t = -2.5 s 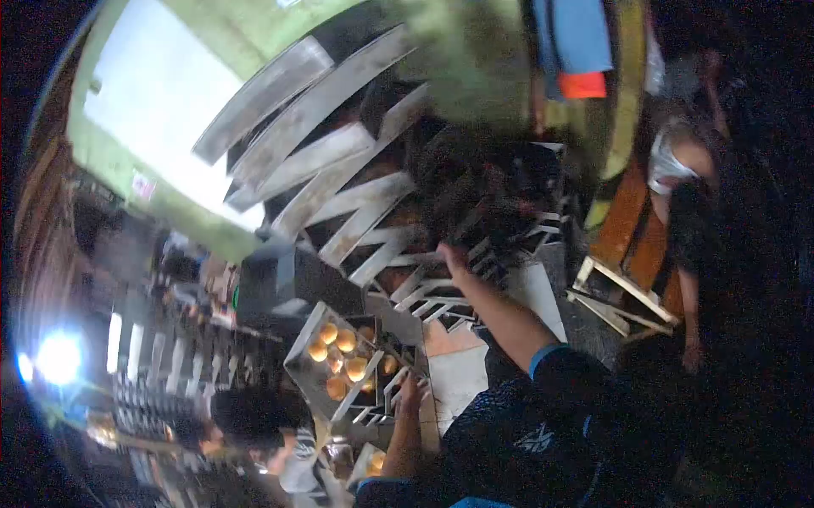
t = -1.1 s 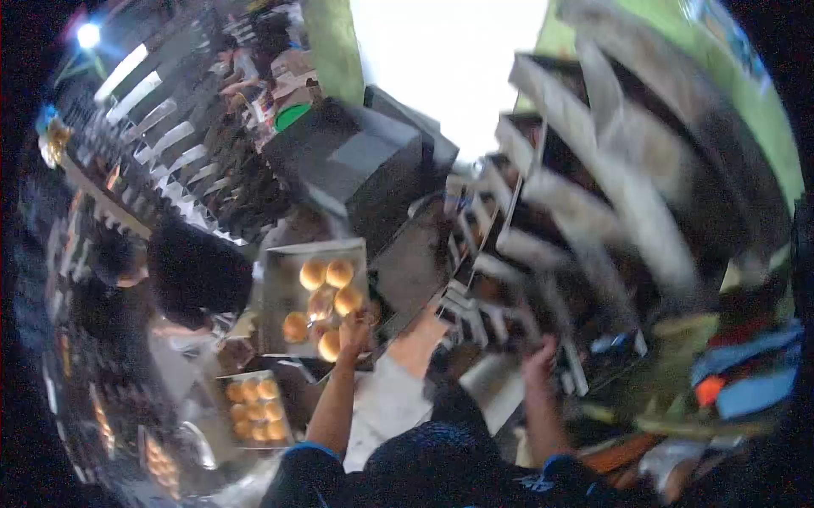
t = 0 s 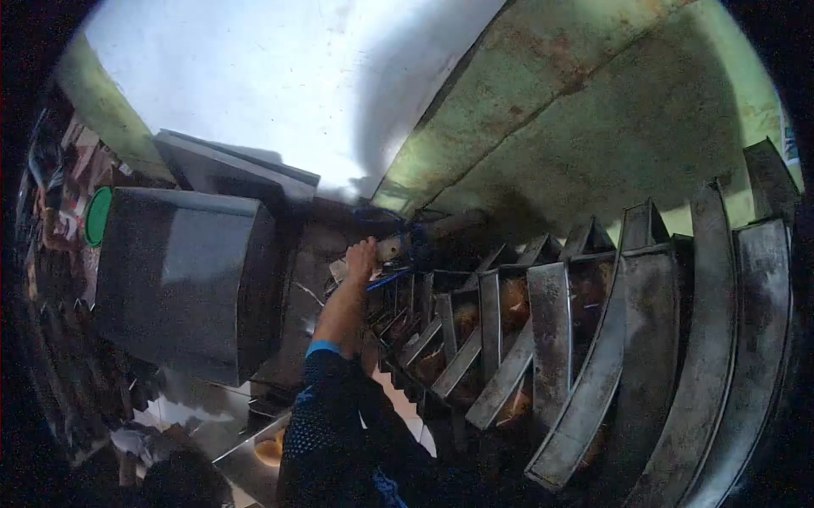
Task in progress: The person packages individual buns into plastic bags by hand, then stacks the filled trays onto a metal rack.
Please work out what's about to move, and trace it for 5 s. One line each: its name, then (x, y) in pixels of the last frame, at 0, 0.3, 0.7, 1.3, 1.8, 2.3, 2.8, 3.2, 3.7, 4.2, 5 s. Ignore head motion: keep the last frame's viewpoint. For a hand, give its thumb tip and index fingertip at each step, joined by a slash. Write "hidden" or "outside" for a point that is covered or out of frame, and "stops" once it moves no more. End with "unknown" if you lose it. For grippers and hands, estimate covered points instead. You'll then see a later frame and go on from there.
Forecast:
wooden tool with blue rope: (401, 244) (363, 277) (329, 256) (315, 289) stops
tall stack of metal trays: (560, 343) (560, 343) (560, 343) (560, 343) (538, 349) (545, 330) (561, 345) (553, 308) (558, 299) stops
left hand: (371, 259)/(368, 242) (340, 310)/(329, 290) (295, 305)/(283, 286) (384, 378)/(351, 375) (468, 440)/(440, 428) (462, 412)/(435, 405) (485, 420)/(467, 403) (494, 384)/(493, 375) (443, 421)/(433, 405) (736, 446)/(721, 422) (389, 491)/(395, 491)
right hand: (529, 419)/(520, 415) (526, 421)/(518, 418) (527, 421)/(519, 417) (544, 419)/(535, 416) (540, 415)/(531, 411) (525, 391)/(518, 384) (565, 388)/(561, 375) (577, 371)/(579, 369) (638, 390)/(642, 380) (765, 408)/(764, 393) (345, 417)/(349, 420)

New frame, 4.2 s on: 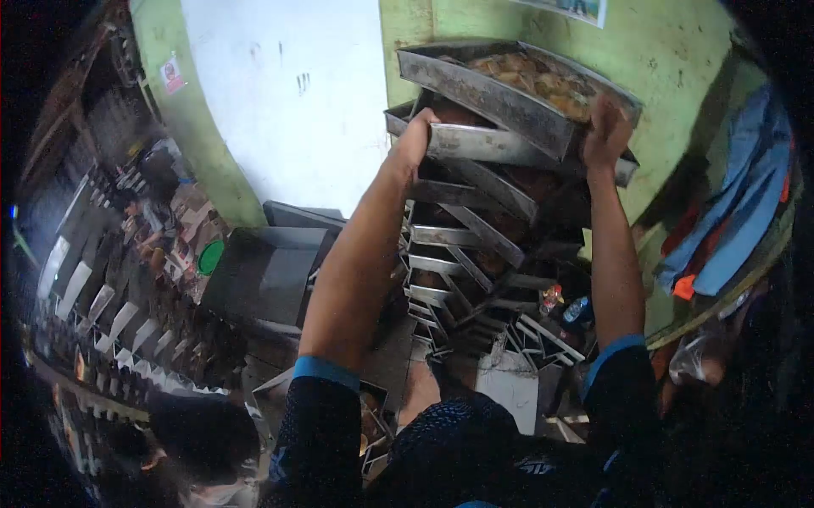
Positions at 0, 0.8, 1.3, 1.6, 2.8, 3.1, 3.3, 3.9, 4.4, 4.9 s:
short stack of metal trays: hidden hidden (95, 277) (95, 277) (101, 267) (100, 258) (106, 253) (128, 194) (143, 126) (324, 27)
left hand: (434, 115)/(455, 131) (383, 429)/(391, 433) (378, 460)/(382, 458) (281, 438)/(285, 434) (100, 321)/(104, 317) (105, 320)/(107, 314) (121, 333)/(123, 327) (130, 329)/(134, 323) (65, 303)/(78, 295) (87, 163)/(95, 204)
right hand: (593, 99)/(590, 101) (350, 319)/(353, 322) (305, 314)/(310, 317) (223, 274)/(224, 275) (132, 251)/(133, 258) (140, 241)/(139, 248) (168, 242)/(167, 243) (250, 190)/(245, 196) (279, 79)/(275, 88) (599, 26)/(553, 24)

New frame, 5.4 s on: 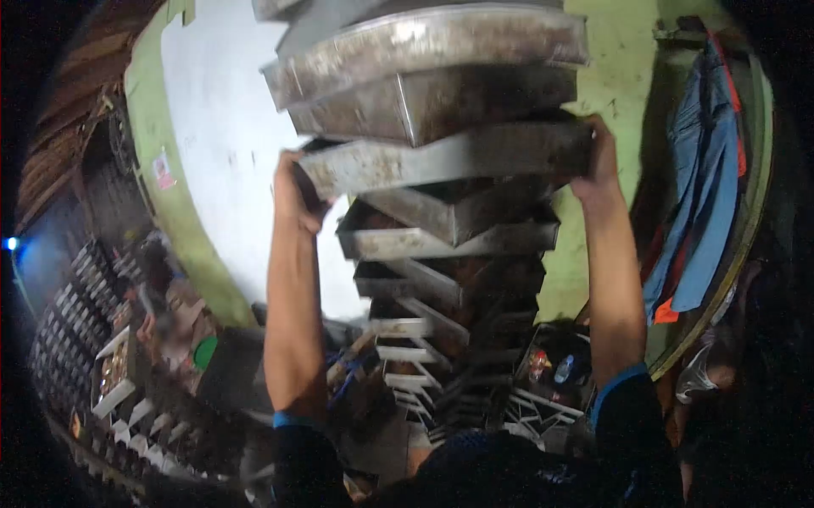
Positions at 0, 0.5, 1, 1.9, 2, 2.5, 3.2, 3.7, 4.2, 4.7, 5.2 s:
left hand: (298, 149)/(326, 143) (320, 310)/(322, 309) outside outside outside outside outside outside (385, 464)/(385, 463) (378, 480)/(372, 473) (348, 499)/(355, 499)
right hand: (585, 114)/(562, 115) (581, 212)/(584, 191) (534, 455)/(533, 448) (460, 468)/(463, 456) (464, 464)/(466, 451) (474, 429)/(478, 417) (473, 387)/(476, 379) (525, 283)/(532, 276) (511, 285)/(521, 269) (504, 285)/(514, 256) (391, 456)/(386, 450)

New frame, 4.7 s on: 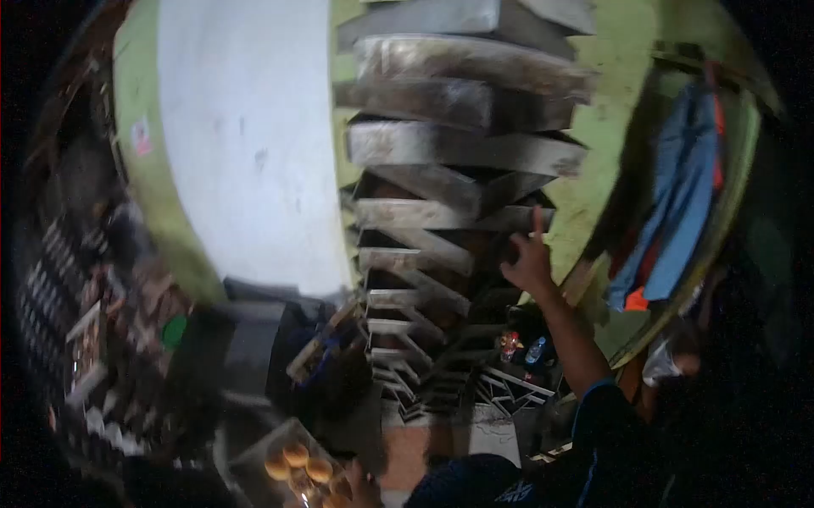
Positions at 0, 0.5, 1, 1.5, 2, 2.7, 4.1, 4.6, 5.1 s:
stack of trays with bagged buns: (92, 356) (92, 356) (92, 356) (92, 356) (98, 364) (137, 354) (137, 5) outside outside
left hand: (367, 459)/(360, 452) (340, 480)/(345, 480) outside (181, 423)/(178, 430) (121, 384)/(124, 386) (148, 417)/(149, 412) unknown
right hand: (505, 260)/(515, 234) (382, 432)/(376, 426) (279, 396)/(276, 393) (163, 362)/(160, 358) (158, 351)/(156, 348) (187, 323)/(182, 327) unknown

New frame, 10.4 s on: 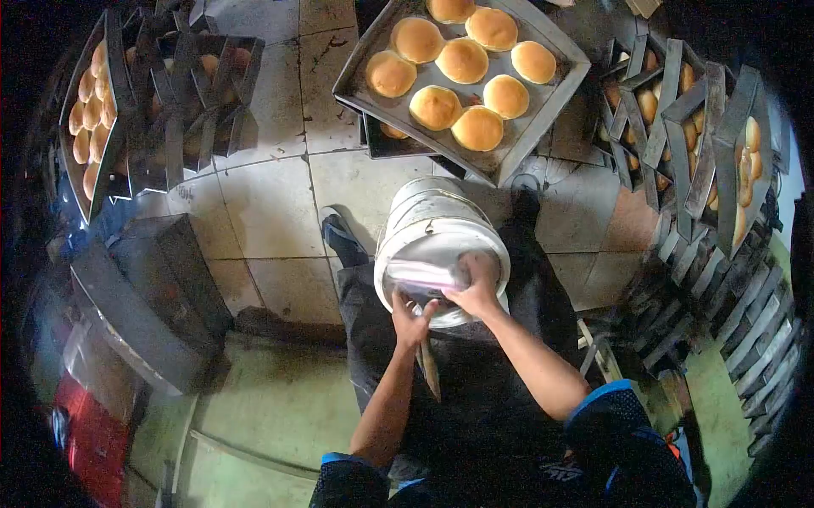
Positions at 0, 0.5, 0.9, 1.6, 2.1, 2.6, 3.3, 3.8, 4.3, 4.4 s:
bundle of plastic bags: (426, 277) (433, 222) (455, 282) (464, 276) (477, 273) (451, 278) (475, 279) stops
clear plastic bag: hidden hidden hidden hidden hidden hidden (458, 285) (388, 269) (417, 227) (444, 277)
round golden bun: (506, 97) (506, 97) (506, 97) (506, 97) (506, 97) (506, 97) (506, 97) (506, 98) (508, 209) (472, 271)
left hand: (435, 301)/(403, 284) (423, 242)/(405, 204) (435, 301)/(431, 286) (456, 305)/(461, 282) (464, 314)/(467, 297) (447, 308)/(447, 299) (399, 256)/(403, 252) (323, 239)/(326, 226) (360, 227)/(364, 222) (397, 251)/(399, 242)
right hand: (446, 289)/(461, 265) (452, 248)/(452, 226) (467, 302)/(466, 270) (485, 306)/(472, 281) (506, 301)/(496, 295) (463, 312)/(452, 305) (515, 321)/(514, 309) (496, 74)/(502, 76) (545, 234)/(531, 206) (491, 307)/(488, 269)

